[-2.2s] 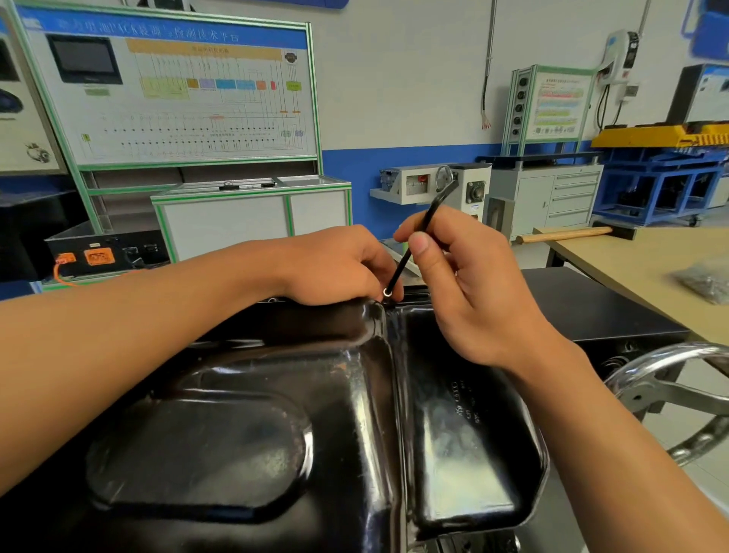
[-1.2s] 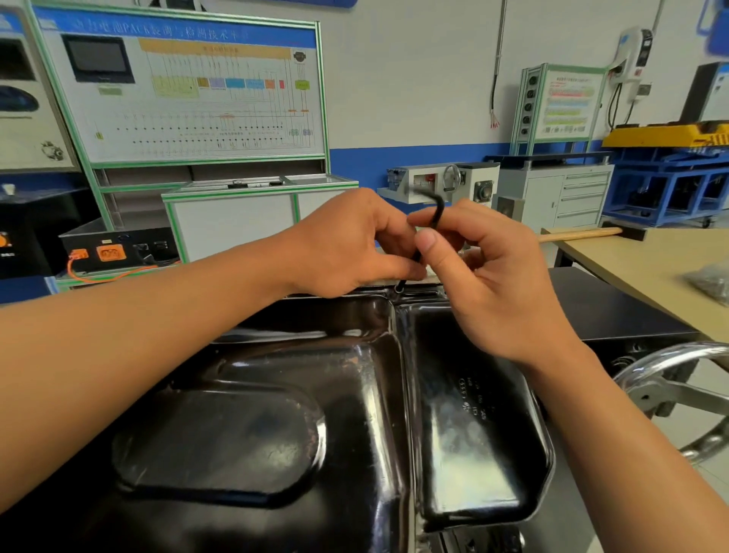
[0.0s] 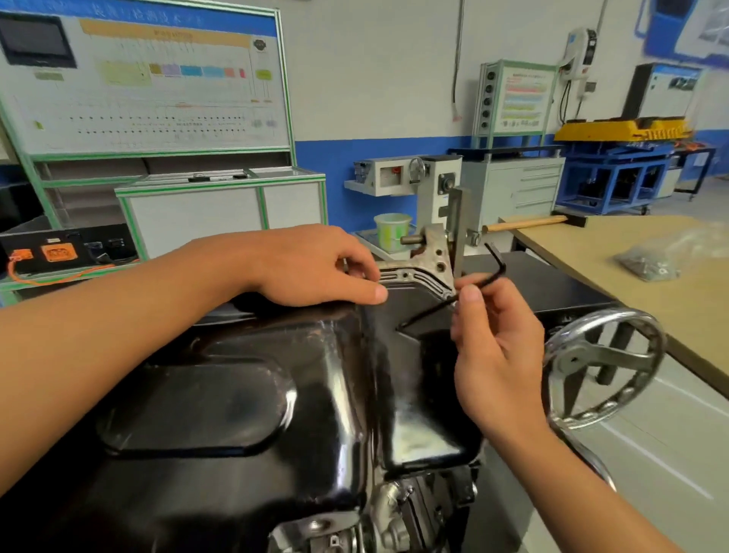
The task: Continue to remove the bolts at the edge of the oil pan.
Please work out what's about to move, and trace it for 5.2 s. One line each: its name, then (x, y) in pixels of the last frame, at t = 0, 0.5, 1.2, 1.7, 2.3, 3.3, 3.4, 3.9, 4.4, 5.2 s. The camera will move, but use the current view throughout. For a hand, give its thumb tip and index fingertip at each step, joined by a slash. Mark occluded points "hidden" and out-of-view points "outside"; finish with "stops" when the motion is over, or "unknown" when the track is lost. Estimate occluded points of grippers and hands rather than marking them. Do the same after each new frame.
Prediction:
black L-shaped hex key: (453, 299) (456, 237) (335, 233) (331, 232) (316, 240) (326, 233) (324, 231) (321, 235) stops
left hand: (392, 294)/(383, 287) (344, 243)/(370, 237) (332, 254)/(337, 253) (329, 253)/(338, 247) (322, 265)/(318, 264) (334, 261)/(310, 260) (334, 262)/(308, 258) (327, 261)/(320, 259) (327, 253)/(324, 258) (328, 264)/(328, 260)
right hand: (462, 286)/(443, 288) (465, 230)/(448, 237) (330, 243)/(331, 262) (327, 242)/(324, 258) (308, 236)/(304, 218) (306, 241)/(313, 237) (309, 239)/(317, 235) (309, 240)/(310, 235) (310, 234)/(305, 229) (313, 233)/(308, 234)

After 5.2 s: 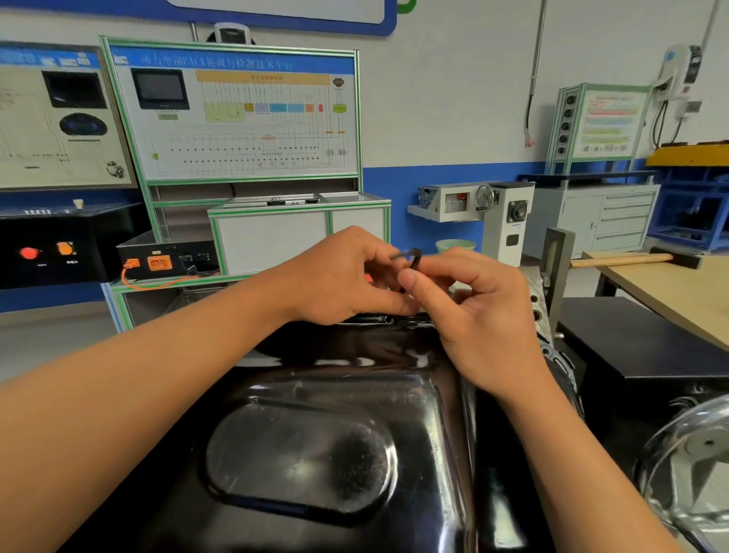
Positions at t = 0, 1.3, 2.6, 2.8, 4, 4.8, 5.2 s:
black L-shaped hex key: (408, 277) (416, 268) stops
left hand: (415, 307)/(417, 304) (415, 297)/(426, 289) (418, 294)/(410, 295) (424, 302)/(411, 299) (421, 299)/(422, 296) (421, 298)/(405, 291) (418, 296)/(417, 291)
right hand: (404, 277)/(399, 277) (409, 271)/(398, 273) (411, 269)/(401, 257) (414, 269)/(413, 280) (416, 268)/(414, 281) (411, 269)/(402, 267) (415, 266)/(406, 253)

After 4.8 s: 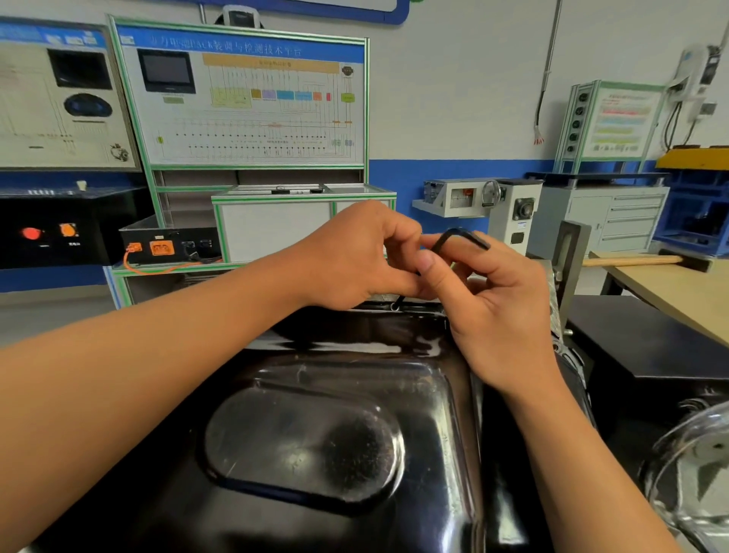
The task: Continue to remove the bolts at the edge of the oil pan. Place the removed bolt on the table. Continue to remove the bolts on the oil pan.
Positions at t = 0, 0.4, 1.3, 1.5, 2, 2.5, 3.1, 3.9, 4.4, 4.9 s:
black L-shaped hex key: (431, 253) (429, 257) (436, 255) (434, 256) (435, 264) (514, 259) hidden outside (396, 146) (348, 251)
silver socket-head bolt: (395, 307) (395, 307) (391, 308) (391, 309) (396, 306) hidden hidden outside hidden hidden
left hand: (430, 287)/(414, 279) (428, 285)/(427, 280) (431, 289)/(424, 285) (428, 287)/(442, 283) (405, 302)/(402, 304) (427, 264)/(436, 254) outside outside (392, 191)/(407, 193) (348, 281)/(364, 280)
right hand: (421, 256)/(413, 253) (426, 252)/(418, 238) (424, 252)/(421, 245) (421, 255)/(419, 243) (419, 255)/(424, 256) (534, 226)/(512, 258) unknown

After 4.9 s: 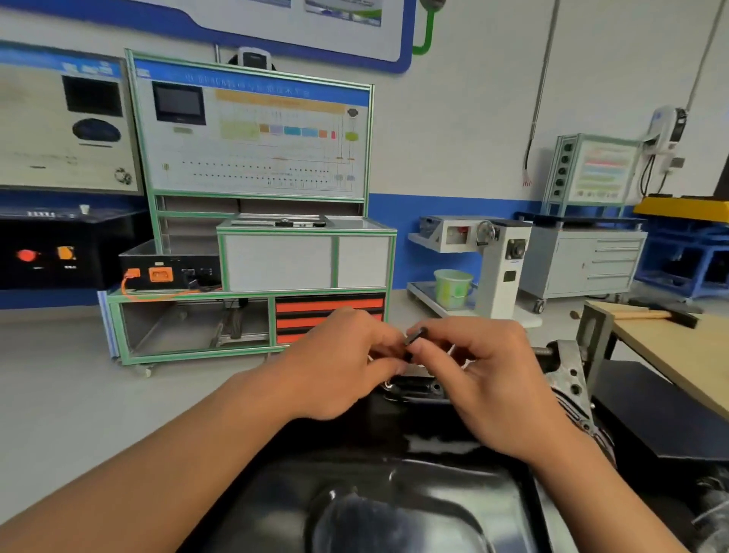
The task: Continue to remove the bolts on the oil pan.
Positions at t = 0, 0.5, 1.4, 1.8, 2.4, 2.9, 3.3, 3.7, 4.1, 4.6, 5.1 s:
black L-shaped hex key: (411, 342) (402, 350) (411, 342) (407, 347) (399, 339) (392, 325) (397, 330) stops
left hand: (406, 366)/(421, 366) (399, 364)/(417, 361) (404, 359)/(417, 366) (411, 369)/(415, 370) (402, 362)/(414, 378) (412, 367)/(407, 369) (406, 367)/(408, 367) (409, 364)/(419, 365) (410, 366)/(383, 368) (410, 365)/(425, 356) (410, 367)/(381, 370)
right hand: (411, 337)/(406, 357) (404, 342)/(402, 362) (406, 351)/(408, 345) (416, 312)/(395, 355) (398, 333)/(385, 349) (379, 336)/(391, 337) (380, 343)/(387, 340) (386, 335)/(399, 358) (387, 341)/(395, 343) (389, 336)/(392, 344) (384, 341)/(399, 344)

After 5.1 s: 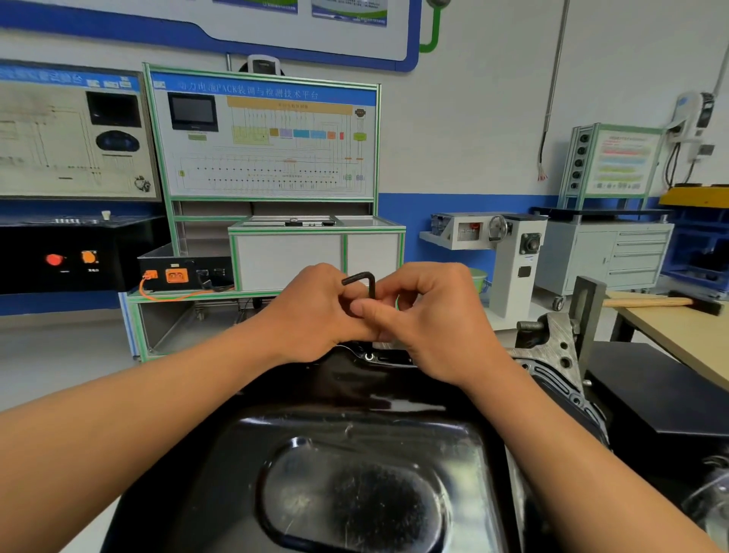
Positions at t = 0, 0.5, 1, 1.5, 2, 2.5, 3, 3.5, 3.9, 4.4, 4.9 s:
left hand: (386, 336)/(352, 335) (386, 335)/(381, 334) (383, 331)/(393, 321) (378, 334)/(390, 326) (384, 336)/(375, 326) (391, 338)/(383, 336) (388, 337)/(385, 335) (385, 337)/(377, 338) (378, 332)/(392, 325) (381, 332)/(395, 325) (386, 336)/(359, 332)
right hand: (355, 307)/(371, 309) (354, 309)/(356, 303) (362, 299)/(355, 309) (361, 301)/(361, 316) (358, 299)/(360, 307) (355, 297)/(370, 311) (357, 295)/(367, 311) (355, 298)/(360, 306) (363, 293)/(360, 310) (366, 292)/(360, 307) (352, 305)/(373, 308)

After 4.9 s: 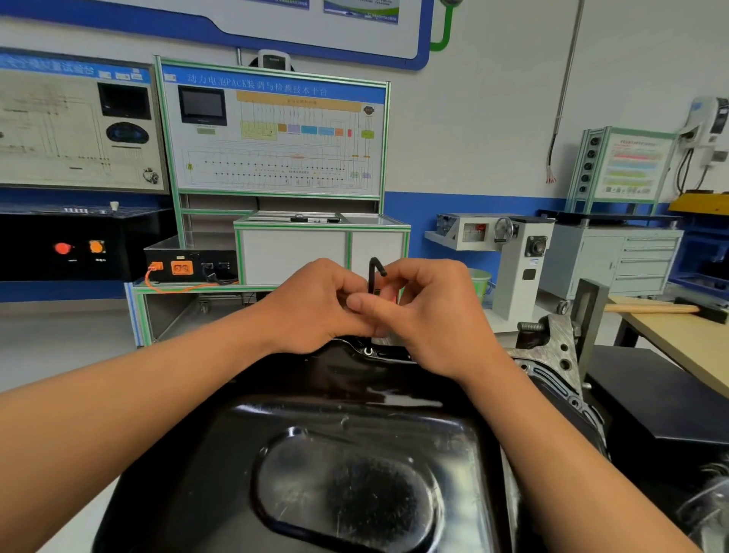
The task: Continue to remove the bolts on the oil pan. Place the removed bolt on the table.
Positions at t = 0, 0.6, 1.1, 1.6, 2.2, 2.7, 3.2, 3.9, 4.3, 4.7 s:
black L-shaped hex key: (371, 290) (376, 291) (374, 286) (373, 285) (372, 286) (377, 289) (388, 286) outside outside outside
silver socket-head bolt: (369, 351) (368, 351) (368, 350) (368, 351) (368, 351) (374, 353) (374, 353) (720, 353) outside outside
left hand: (385, 331)/(358, 327) (385, 336)/(365, 334) (383, 329)/(386, 325) (380, 325)/(385, 329) (374, 328)/(379, 330) (400, 338)/(382, 334) (369, 342)/(385, 361) (689, 367)/(703, 336) outside outside
right hand: (352, 300)/(373, 303) (353, 297)/(371, 314) (360, 289)/(349, 288) (367, 286)/(365, 309) (369, 287)/(368, 313) (368, 286)/(364, 310) (390, 262)/(392, 292) outside outside outside

